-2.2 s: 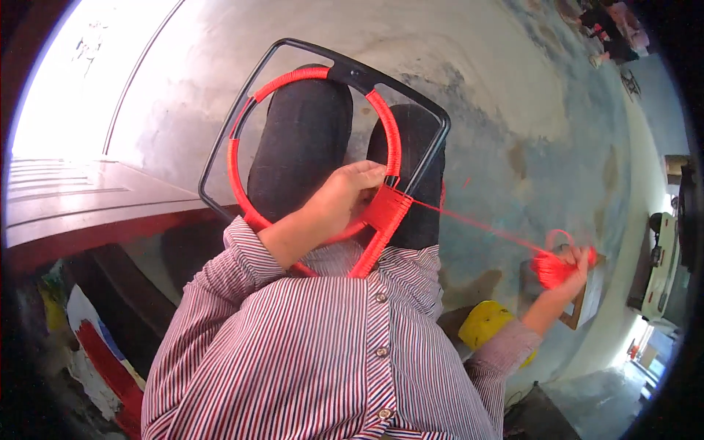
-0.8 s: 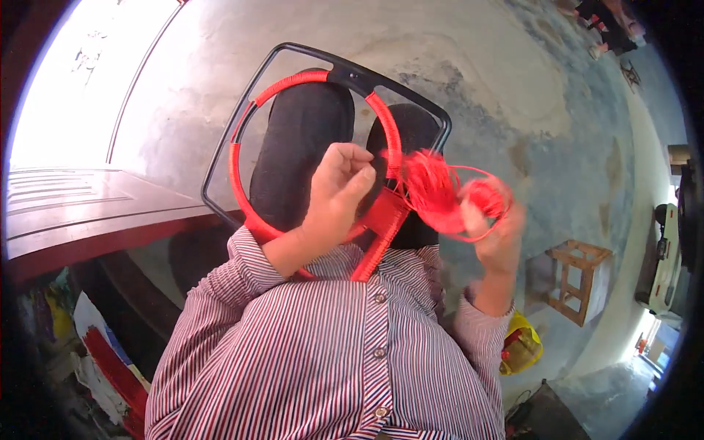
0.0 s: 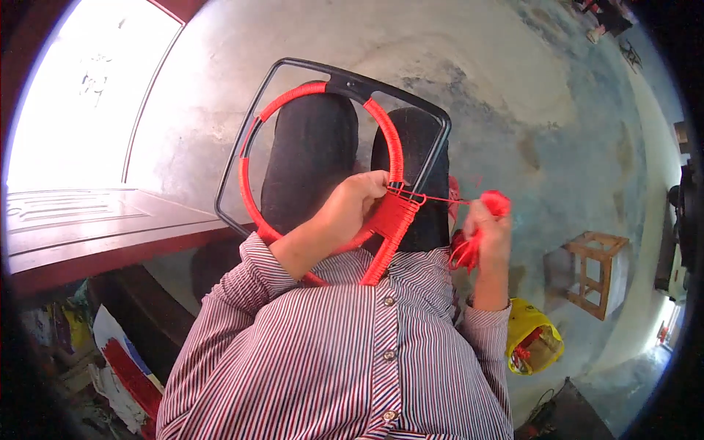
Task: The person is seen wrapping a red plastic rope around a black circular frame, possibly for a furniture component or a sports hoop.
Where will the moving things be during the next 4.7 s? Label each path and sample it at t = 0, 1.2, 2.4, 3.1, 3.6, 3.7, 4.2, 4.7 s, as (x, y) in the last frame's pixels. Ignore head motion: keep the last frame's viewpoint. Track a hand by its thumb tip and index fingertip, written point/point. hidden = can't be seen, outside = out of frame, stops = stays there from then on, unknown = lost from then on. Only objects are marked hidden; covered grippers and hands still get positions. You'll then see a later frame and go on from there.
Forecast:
bundle of red plastic rope: (481, 229) (379, 153) (485, 219) (427, 260) (421, 188) (423, 195) (395, 180) (499, 224)
left hand: (381, 193)/(408, 184) (379, 193)/(389, 184) (394, 195)/(398, 190) (414, 205)/(388, 163) (372, 157)/(401, 170) (380, 159)/(404, 169) (364, 181)/(371, 179) (379, 183)/(402, 169)
right hand: (474, 202)/(473, 212) (430, 197)/(440, 176) (474, 198)/(477, 192) (397, 271)/(402, 254) (424, 190)/(422, 169) (412, 195)/(413, 178) (402, 203)/(393, 173) (512, 197)/(502, 191)

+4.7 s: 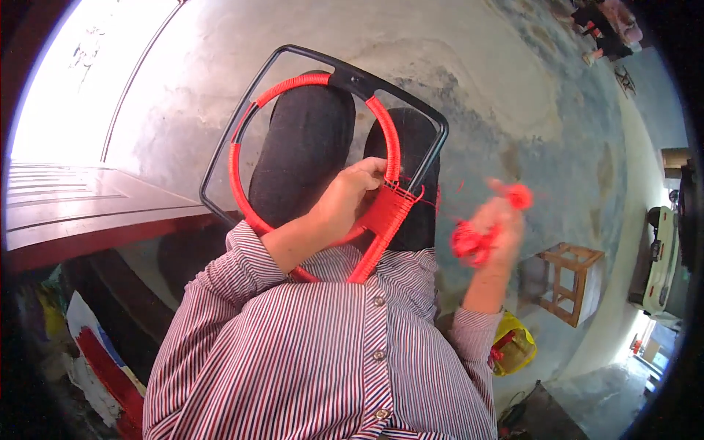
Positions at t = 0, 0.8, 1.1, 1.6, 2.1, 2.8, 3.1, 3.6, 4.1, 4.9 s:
bundle of red plastic rope: (487, 229) (445, 239) (453, 247) (493, 213) (374, 143) (558, 255) (478, 221) (446, 233) (417, 183) (383, 164)
left hand: (376, 181)/(398, 169) (375, 192)/(374, 189) (382, 166)/(387, 173) (382, 161)/(389, 170) (361, 191)/(373, 177) (379, 177)/(398, 168) (384, 186)/(398, 176) (391, 188)/(392, 176) (366, 153)/(390, 168) (374, 184)/(376, 193)
right hand: (501, 205)/(492, 198) (433, 218)/(438, 230) (449, 221)/(446, 227) (510, 197)/(512, 184) (429, 184)/(438, 172) (576, 255)/(575, 243) (477, 211)/(478, 192) (428, 241)/(434, 215) (423, 195)/(423, 179) (433, 181)/(441, 164)

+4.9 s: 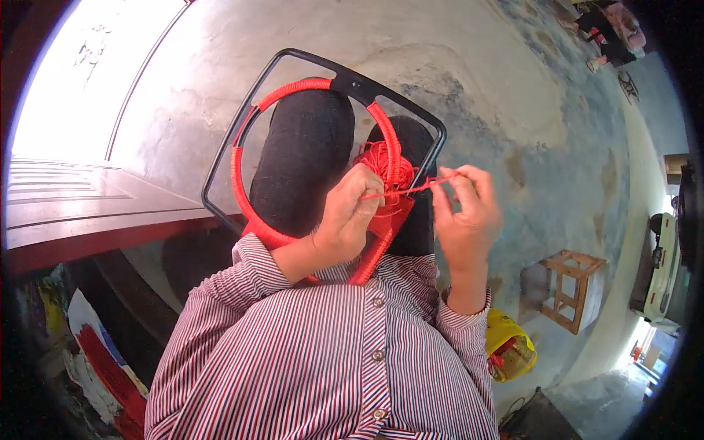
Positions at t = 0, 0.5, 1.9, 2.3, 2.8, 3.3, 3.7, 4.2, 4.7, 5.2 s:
bundle of red plastic rope: (386, 170) (413, 185) (450, 260) (440, 176) (385, 143) (363, 152) (370, 146) (363, 147) stops
left hand: (377, 191)/(378, 200) (364, 178)/(368, 184) (380, 194)/(396, 186) (373, 175)/(384, 173) (372, 197)/(388, 191) (357, 183)/(362, 182) (363, 170)/(370, 172) (367, 175)/(376, 170) (370, 186)/(380, 181) (367, 183)/(379, 181)
right hand: (436, 189)/(445, 171) (450, 193)/(451, 166) (437, 245)/(440, 253) (437, 184)/(440, 168) (429, 209)/(441, 180) (529, 303)/(522, 299) (536, 269)/(529, 268) (410, 193)/(409, 185) (521, 290)/(517, 287) (520, 306)/(515, 301)

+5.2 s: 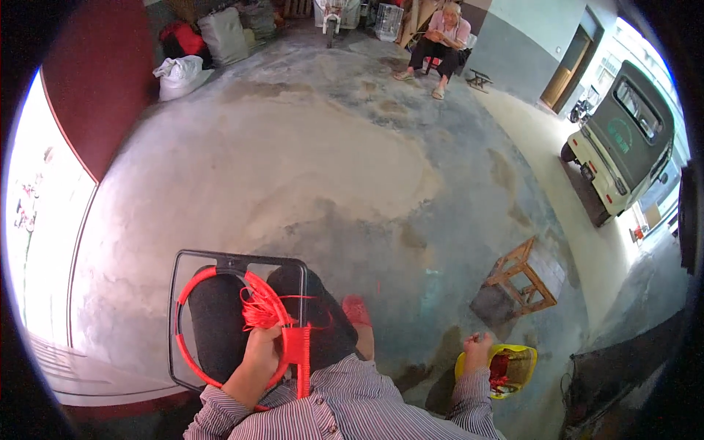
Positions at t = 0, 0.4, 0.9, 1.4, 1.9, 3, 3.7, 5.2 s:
bundle of red plastic rope: (265, 305) (265, 303) (268, 306) (379, 314) (359, 327) (445, 308) (332, 348) (361, 326)
left hand: (281, 327)/(289, 321) (281, 321)/(288, 316) (285, 326)/(291, 319) (290, 321)/(301, 308) (290, 329)/(299, 320) (293, 328)/(299, 322) (286, 319)/(303, 313) (284, 329)/(297, 319)
right hand: (488, 332)/(481, 332) (380, 298)/(376, 299) (305, 331)/(301, 315) (419, 302)/(412, 296) (348, 312)/(346, 303) (449, 287)/(447, 281) (311, 336)/(303, 313) (342, 327)/(341, 322)

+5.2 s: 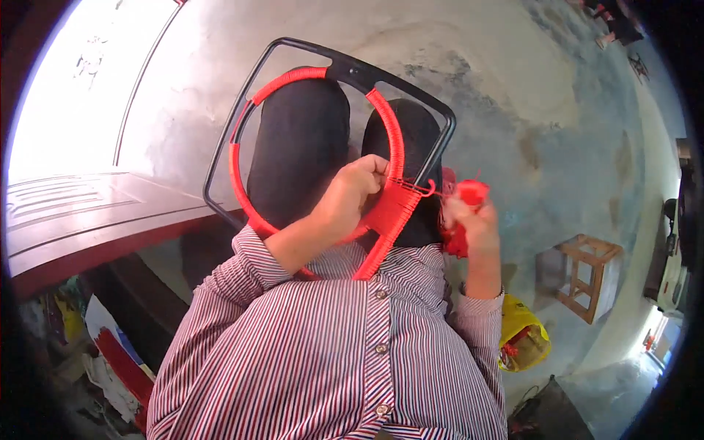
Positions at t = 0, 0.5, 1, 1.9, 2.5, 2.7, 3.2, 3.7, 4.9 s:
bundle of red plastic rope: (464, 217) (469, 223) (463, 242) (372, 127) (552, 267) (493, 226) (456, 238) (451, 221) (437, 221)
left hand: (378, 178)/(398, 172) (385, 183)/(403, 180) (388, 183)/(400, 182) (382, 190)/(400, 172) (385, 168)/(404, 164) (388, 175)/(405, 168) (394, 189)/(398, 181) (386, 177)/(394, 180) (386, 183)/(392, 180)
right hand: (444, 206)/(444, 199) (487, 198)/(483, 206) (461, 228)/(459, 232) (419, 194)/(431, 183) (578, 252)/(578, 234) (494, 201)/(497, 190) (454, 217)/(462, 204) (447, 183)/(441, 189) (419, 188)/(428, 196)

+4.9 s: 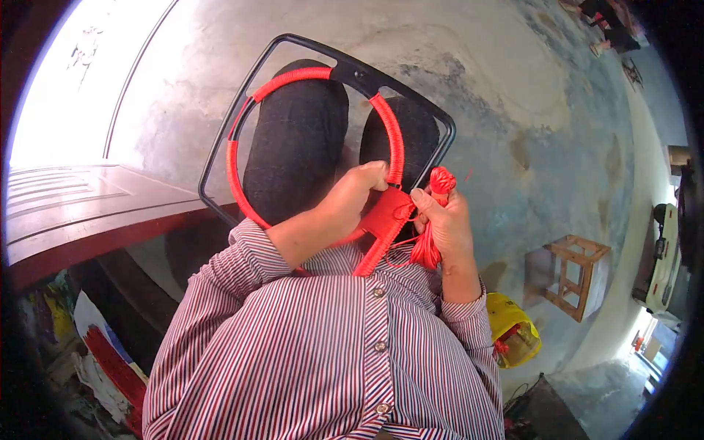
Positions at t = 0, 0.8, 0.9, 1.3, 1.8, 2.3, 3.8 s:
bundle of red plastic rope: (432, 220) (536, 244) (457, 251) (423, 211) (422, 165) (520, 228) (498, 255)
left hand: (382, 182)/(388, 180) (385, 176)/(406, 175) (386, 171)/(410, 175) (375, 164)/(388, 167) (368, 171)/(370, 152) (383, 155)/(407, 156) (380, 170)/(399, 167)
right hand: (415, 188)/(423, 196) (560, 228)/(555, 209) (461, 244)/(458, 221) (441, 187)/(451, 159) (429, 187)/(440, 168) (541, 200)/(532, 194) (520, 244)/(517, 242)

